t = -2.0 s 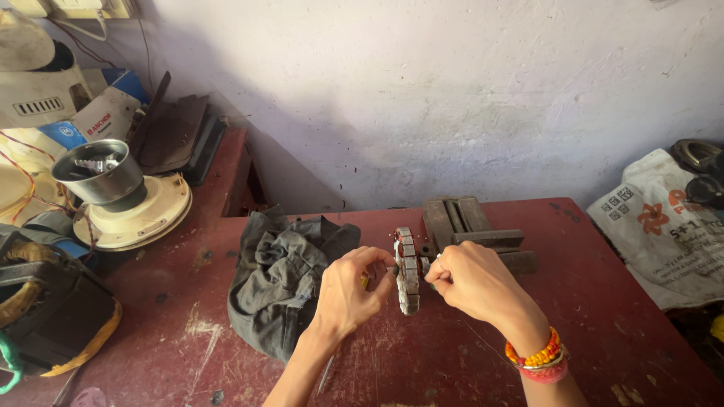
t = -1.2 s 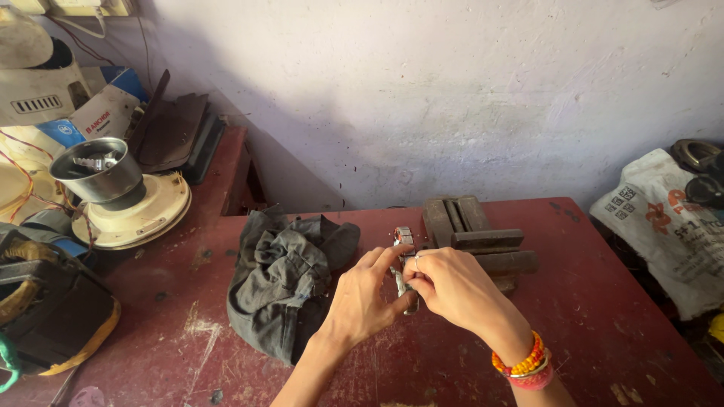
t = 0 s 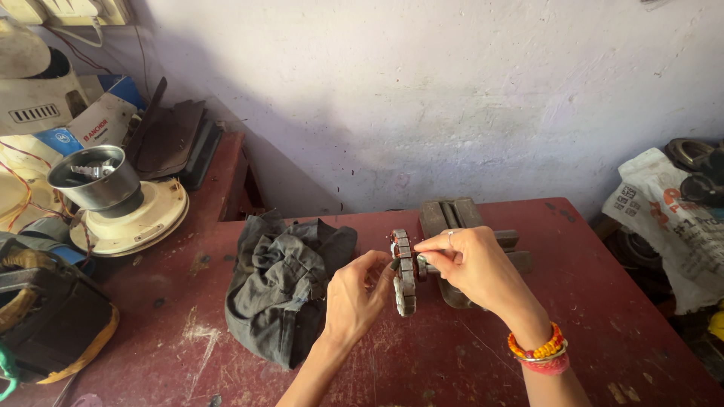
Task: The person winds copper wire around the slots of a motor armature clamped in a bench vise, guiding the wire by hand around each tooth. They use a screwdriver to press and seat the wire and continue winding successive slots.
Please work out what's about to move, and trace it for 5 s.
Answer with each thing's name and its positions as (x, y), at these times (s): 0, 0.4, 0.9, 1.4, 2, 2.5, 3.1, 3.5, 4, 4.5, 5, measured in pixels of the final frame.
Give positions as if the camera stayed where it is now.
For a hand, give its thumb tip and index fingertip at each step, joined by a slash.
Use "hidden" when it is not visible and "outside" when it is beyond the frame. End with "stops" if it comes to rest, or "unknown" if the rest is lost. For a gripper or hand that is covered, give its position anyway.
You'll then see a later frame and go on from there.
thin copper wire: (416, 253) (421, 261) (422, 281) (418, 285) (388, 281) (428, 292) (417, 268) (412, 266) (414, 273) stops
left hand: (391, 266)/(387, 259) (391, 266)/(385, 262) (392, 270)/(393, 264) (390, 278)/(395, 264) (401, 300)/(394, 271) (415, 294)/(393, 264) (399, 276)/(393, 265) (399, 291)/(394, 262) (385, 281)/(386, 278) stops
right hand: (426, 255)/(416, 245) (452, 262)/(428, 255) (445, 279)/(429, 283) (427, 287)/(419, 286) (396, 282)/(386, 275) (439, 296)/(440, 290) (433, 269)/(420, 259) (417, 267)/(413, 257) (421, 276)/(425, 271) (421, 269)/(421, 261) (422, 276)/(422, 268)

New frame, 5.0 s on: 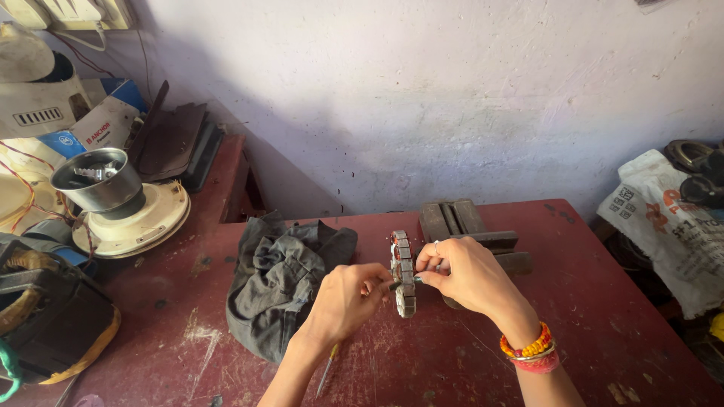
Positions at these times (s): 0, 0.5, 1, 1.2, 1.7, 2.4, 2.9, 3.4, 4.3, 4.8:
thin copper wire: (414, 275) (414, 272) (415, 274) (414, 278) (417, 261) (426, 295) (407, 304) (403, 286) (392, 269) (400, 255)
left hand: (386, 285)/(389, 280) (388, 285)/(387, 280) (386, 281)/(390, 271) (381, 277)/(387, 267) (380, 270)/(380, 258) (386, 271)/(387, 260) (392, 287)/(395, 262) (418, 308)/(393, 266) (416, 312)/(405, 281) (417, 309)/(395, 269)
right hand: (422, 278)/(422, 269) (422, 272)/(423, 266) (422, 276)/(421, 269) (420, 281)/(420, 273) (426, 264)/(421, 256) (448, 290)/(429, 291) (423, 306)/(410, 299) (414, 287)/(399, 280) (398, 268)/(396, 264) (405, 252)/(400, 245)

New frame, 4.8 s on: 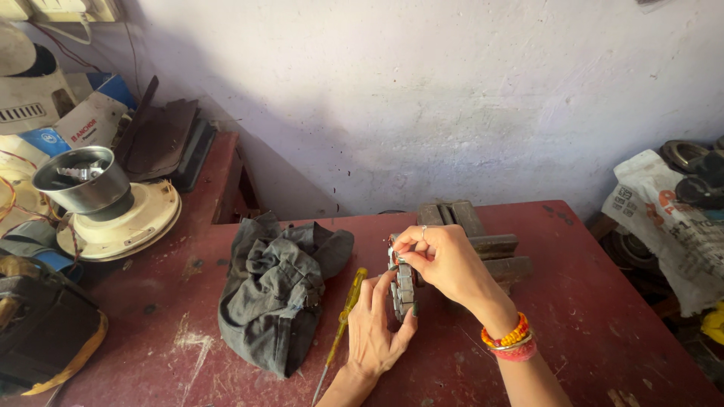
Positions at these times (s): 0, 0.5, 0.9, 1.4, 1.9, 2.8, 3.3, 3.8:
thin copper wire: (397, 257) (411, 260) (398, 256) (415, 271) (407, 292) (396, 290) (391, 288) (397, 291)
left hand: (414, 312)/(392, 271) (413, 313)/(390, 270) (413, 315)/(394, 271) (413, 315)/(394, 271) (415, 317)/(392, 280) (413, 317)/(402, 286) stops
right hand: (402, 253)/(397, 246) (417, 263)/(412, 253) (402, 256)/(402, 251) (422, 272)/(430, 267) (421, 299)/(424, 292) (402, 292)/(399, 283) (398, 291)/(393, 284) (405, 293)/(397, 281)

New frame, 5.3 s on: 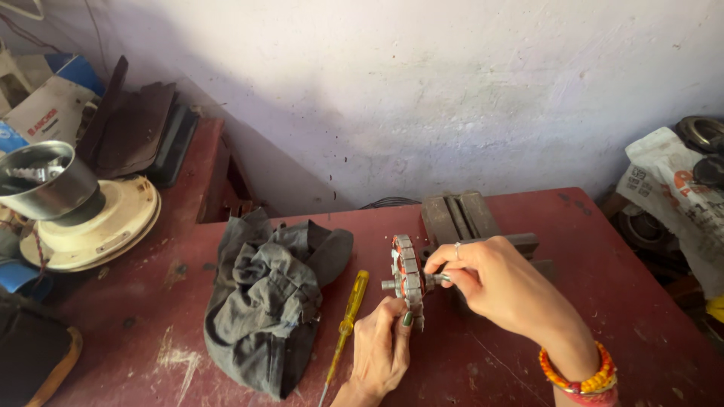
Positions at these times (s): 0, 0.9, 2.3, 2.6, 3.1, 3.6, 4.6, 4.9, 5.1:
thin copper wire: (432, 275) (417, 273) (424, 266) (435, 254) (423, 254) (408, 272) (419, 282) stops
left hand: (407, 313)/(404, 310) (404, 317)/(396, 308) (401, 297)/(402, 290) (383, 279)/(382, 273) (384, 274)/(379, 269) (393, 277)/(383, 278) (396, 281)/(392, 271) (398, 283)/(397, 271) (396, 287)/(395, 272)
right hand: (451, 273)/(430, 261) (429, 273)/(410, 260) (436, 269)/(436, 260) (445, 252)/(441, 246) (445, 261)/(428, 248) (415, 276)/(406, 266) (428, 285)/(423, 276) stops

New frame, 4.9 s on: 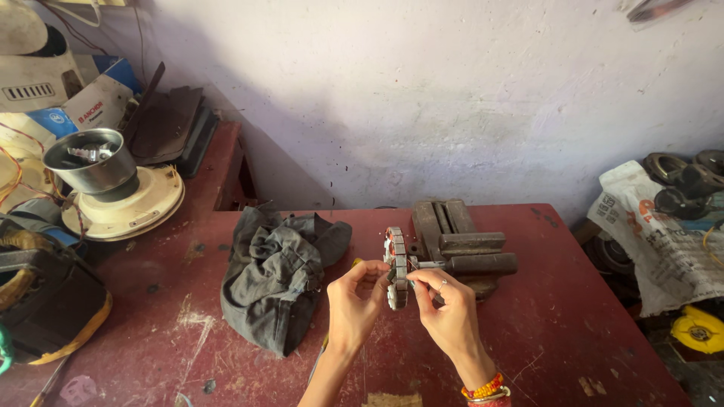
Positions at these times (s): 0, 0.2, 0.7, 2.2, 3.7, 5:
thin copper wire: (407, 279) (407, 280) (407, 282) (407, 288) (422, 287) (419, 250)
left hand: (387, 277)/(387, 267) (385, 280)/(386, 267) (377, 283)/(384, 258) (393, 306)/(407, 275) (375, 269)/(377, 261) (378, 263)/(377, 263)
right hand: (415, 283)/(411, 272) (415, 284)/(411, 275) (417, 285)/(410, 276) (426, 302)/(413, 287) (439, 288)/(430, 282) (440, 257)/(428, 243)

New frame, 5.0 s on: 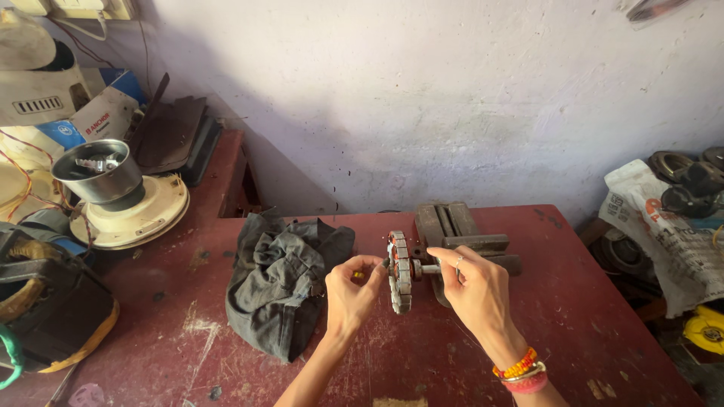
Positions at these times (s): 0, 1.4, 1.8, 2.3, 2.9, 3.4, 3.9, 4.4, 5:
thin copper wire: (423, 253) (427, 265) (421, 266) (408, 304) (421, 300) (421, 230) (423, 266) (414, 308) (434, 293)
left hand: (382, 267)/(381, 267) (381, 268)/(382, 274) (383, 269)/(382, 275) (398, 316)/(409, 289) (391, 283)/(393, 285) (391, 272)/(391, 277) (387, 276)/(387, 282) (404, 319)/(414, 298) (389, 301)/(391, 285)
right hand: (444, 260)/(432, 246) (445, 272)/(439, 261) (442, 273)/(431, 261) (428, 312)/(415, 301) (445, 319)/(433, 311) (441, 230)/(432, 221) (450, 275)/(435, 265) (433, 326)/(418, 304) (469, 300)/(459, 294)

